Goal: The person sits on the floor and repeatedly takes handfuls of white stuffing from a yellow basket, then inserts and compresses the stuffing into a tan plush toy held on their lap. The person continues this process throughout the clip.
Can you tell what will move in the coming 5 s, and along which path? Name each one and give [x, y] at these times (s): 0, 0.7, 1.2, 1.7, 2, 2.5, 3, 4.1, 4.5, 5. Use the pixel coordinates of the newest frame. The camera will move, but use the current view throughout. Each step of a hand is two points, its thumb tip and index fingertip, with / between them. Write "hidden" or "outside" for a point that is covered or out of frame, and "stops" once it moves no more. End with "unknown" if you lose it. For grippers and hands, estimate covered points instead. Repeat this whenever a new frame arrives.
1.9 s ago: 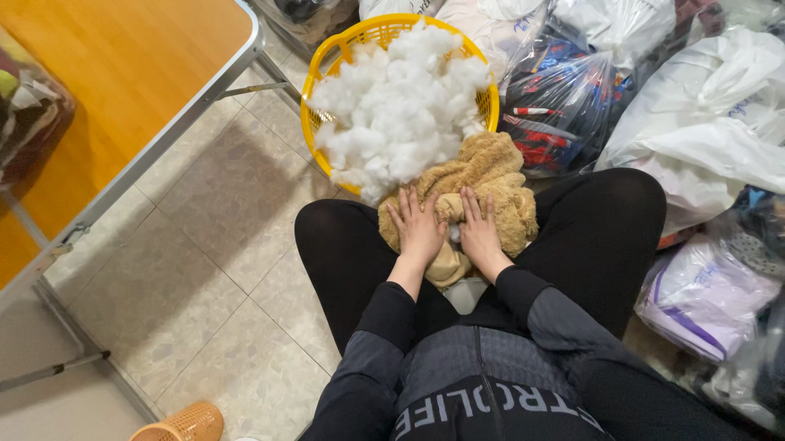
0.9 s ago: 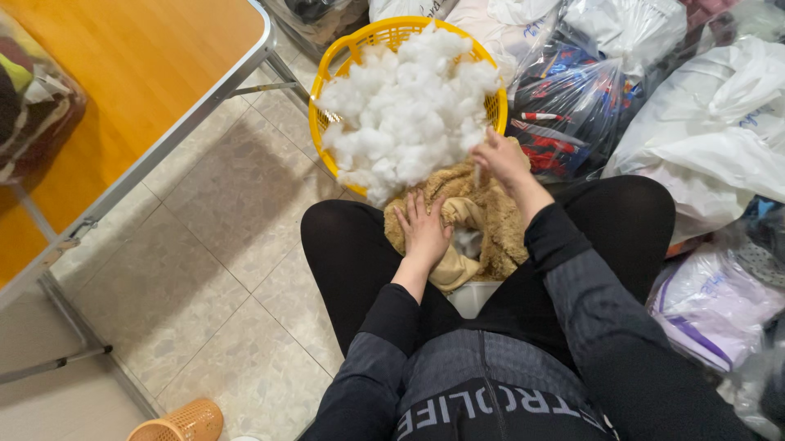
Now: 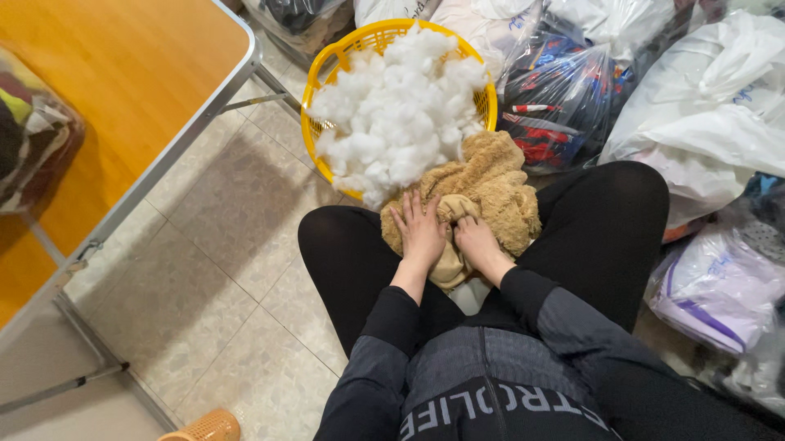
white stuffing clump: hidden hidden hidden [465, 236] [473, 219] [433, 107] hidden hidden hidden hidden
left hand: [445, 225]/[436, 195] [446, 229]/[441, 201] [446, 228]/[438, 198] [452, 231]/[454, 197] [450, 227]/[445, 191] [448, 228]/[442, 193] [448, 231]/[442, 197] stops
right hand: [463, 238]/[463, 231] [453, 232]/[452, 225] [467, 240]/[468, 237] [474, 244]/[479, 230] [478, 225]/[487, 209] [412, 116]/[432, 96] [442, 182]/[445, 178] [461, 230]/[464, 222] [460, 230]/[463, 222] [457, 236]/[459, 230]

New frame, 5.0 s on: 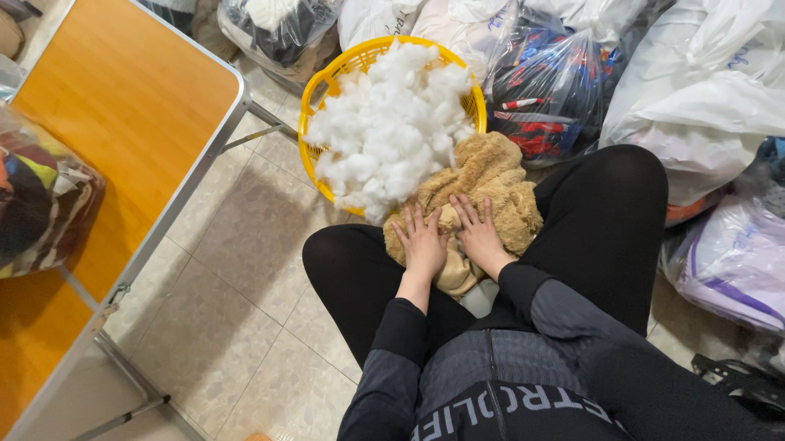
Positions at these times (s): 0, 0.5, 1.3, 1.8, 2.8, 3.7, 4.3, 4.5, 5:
white stuffing clump: hidden [461, 240] [458, 220] [352, 117] hidden hidden hidden hidden hidden
left hand: [447, 237]/[437, 209] [442, 236]/[435, 207] [447, 234]/[446, 211] [375, 124]/[323, 120] [457, 249]/[456, 239] [442, 232]/[437, 224] [448, 227]/[441, 220] [449, 232]/[442, 219] [443, 228]/[434, 211]
right hand: [463, 243]/[465, 237] [465, 250]/[470, 241] [457, 237]/[463, 200] [455, 232]/[462, 195] [468, 232]/[468, 212] [465, 218]/[464, 191] [461, 208]/[466, 184] [460, 202]/[462, 175] [459, 199]/[462, 189]

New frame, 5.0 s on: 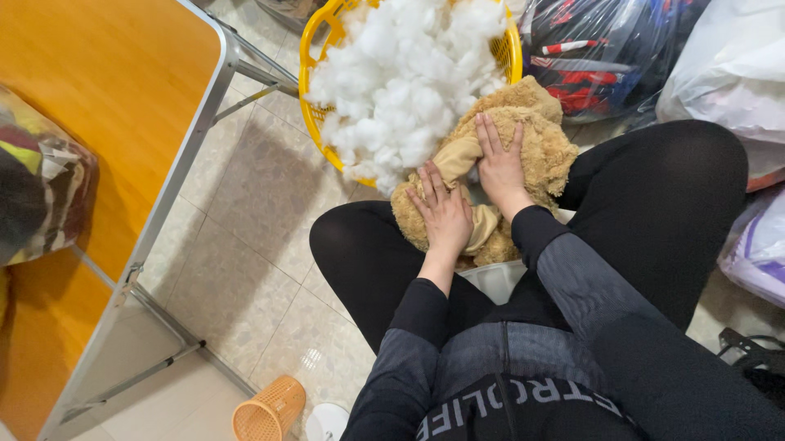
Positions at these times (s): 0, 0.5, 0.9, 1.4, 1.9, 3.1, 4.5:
white stuffing clump: hidden [478, 201] [487, 206] [483, 219] [476, 187] [375, 107] hidden
left hand: [464, 200]/[455, 180] [460, 210]/[455, 189] [465, 217]/[462, 187] [480, 227]/[481, 198] [463, 209]/[463, 193] [404, 122]/[369, 102] [485, 196]/[484, 192]
right hand: [483, 164]/[488, 151] [488, 200]/[488, 193] [506, 219]/[490, 196] [492, 218]/[477, 211] [488, 217]/[501, 180] [509, 189]/[515, 182] [489, 212]/[494, 202]

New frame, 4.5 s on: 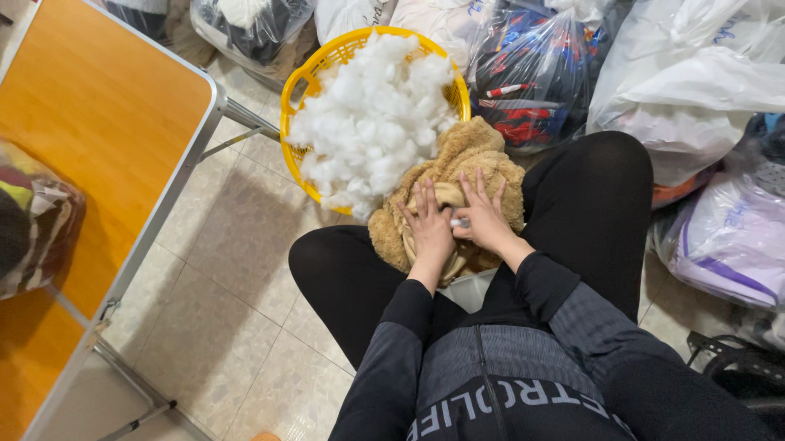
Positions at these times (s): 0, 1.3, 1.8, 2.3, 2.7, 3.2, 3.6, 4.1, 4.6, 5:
white stuffing clump: [459, 223] [398, 178] [353, 150] hidden hidden hidden hidden hidden hidden hidden
white stuffing clump: hidden hidden [447, 227] [448, 228] [447, 223] [453, 210] [431, 209] [344, 151] hidden hidden
left hand: [450, 219]/[449, 216] [395, 186]/[366, 165] [376, 154]/[338, 141] [420, 201]/[400, 177] [422, 214]/[411, 189] [463, 241]/[443, 204] [429, 219]/[412, 193] [362, 149]/[333, 152] [377, 178]/[380, 146] [402, 195]/[398, 177]
right hand: [454, 232]/[457, 223] [448, 218]/[452, 200] [457, 242]/[457, 220] [462, 218]/[464, 211] [450, 233]/[457, 209] [455, 216]/[451, 196] [441, 222]/[446, 188] [440, 227]/[438, 193] [454, 212]/[449, 192] [466, 211]/[463, 205]

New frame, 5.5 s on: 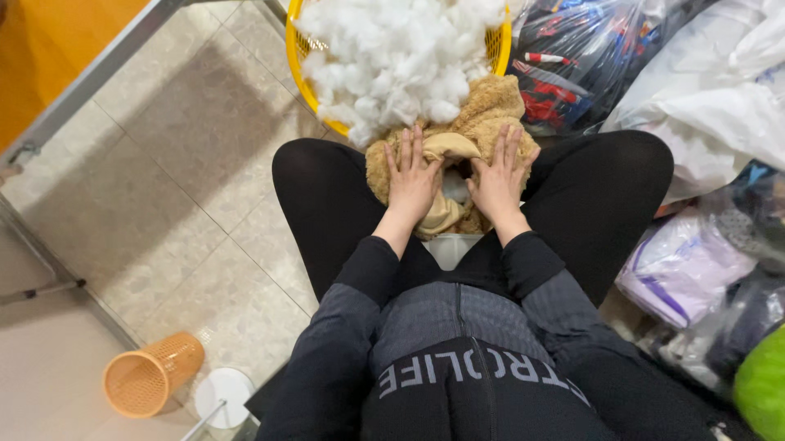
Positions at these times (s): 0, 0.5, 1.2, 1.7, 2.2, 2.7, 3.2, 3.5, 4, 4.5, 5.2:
white stuffing clump: hidden hidden hidden [452, 188] [453, 181] [453, 168] [452, 166] stops
left hand: [440, 174]/[441, 154] [426, 177]/[434, 150] [431, 168]/[434, 162] [429, 164]/[432, 149] [432, 165]/[436, 149] [448, 183]/[453, 154] [443, 176]/[448, 162] [440, 173]/[443, 162] [438, 166]/[440, 159] [438, 164]/[439, 157] [433, 159]/[435, 153]
right hand: [468, 183]/[471, 162] [478, 168]/[469, 154] [463, 181]/[469, 166] [462, 182]/[469, 180] [464, 179]/[458, 171] [465, 169]/[461, 161] [458, 168]/[458, 160] [458, 168]/[457, 158] [451, 173]/[457, 152] [465, 167]/[461, 154] [468, 161]/[468, 154]

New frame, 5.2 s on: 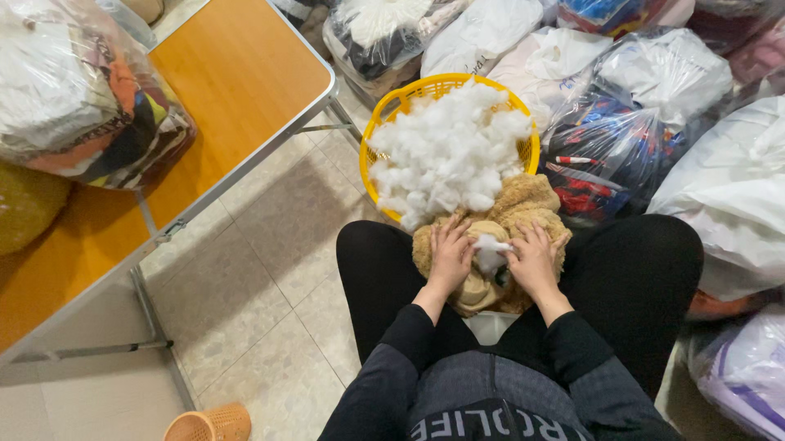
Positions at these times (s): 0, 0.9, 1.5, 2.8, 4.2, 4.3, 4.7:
tan plush toy: [497, 240] [491, 237] [492, 249] stops
white stuffing clump: [489, 251] [485, 244] [465, 214] hidden hidden hidden hidden
left hand: [473, 248]/[474, 243] [489, 259]/[476, 238] [476, 228]/[471, 220] [449, 196]/[427, 164] [465, 277]/[472, 247] stops
right hand: [505, 252]/[506, 247] [497, 246]/[497, 238] [480, 248]/[494, 216] [506, 235]/[514, 213] [491, 284]/[496, 281] [486, 282]/[492, 276] [492, 270]/[497, 266]

